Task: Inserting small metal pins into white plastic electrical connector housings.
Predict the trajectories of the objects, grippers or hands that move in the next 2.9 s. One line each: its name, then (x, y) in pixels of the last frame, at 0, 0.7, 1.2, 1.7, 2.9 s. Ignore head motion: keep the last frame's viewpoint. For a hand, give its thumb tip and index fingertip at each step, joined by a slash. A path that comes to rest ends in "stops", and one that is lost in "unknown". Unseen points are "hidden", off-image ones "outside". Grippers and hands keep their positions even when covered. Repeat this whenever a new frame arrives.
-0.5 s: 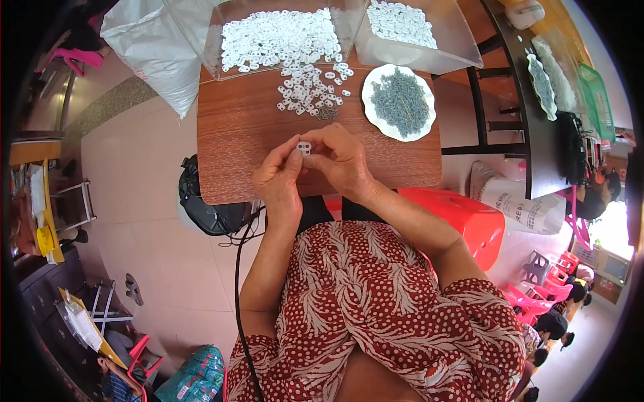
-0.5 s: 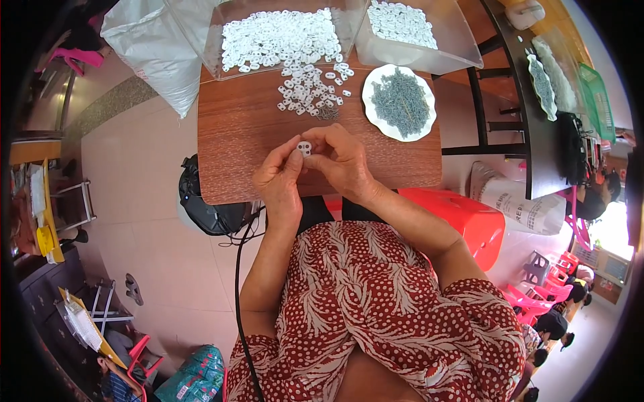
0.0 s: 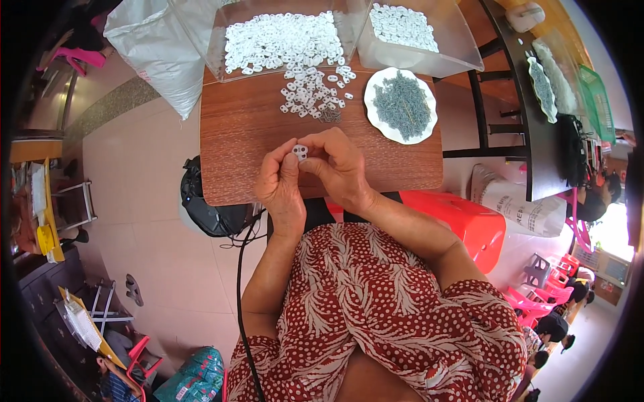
left hand: (292, 156)/(292, 143) (287, 156)/(291, 144) (286, 162)/(290, 154) (288, 166)/(292, 150) (280, 168)/(286, 152)
right hand: (304, 161)/(305, 144) (302, 161)/(300, 146) (300, 166)/(302, 152) (304, 165)/(303, 150) (295, 170)/(298, 152)

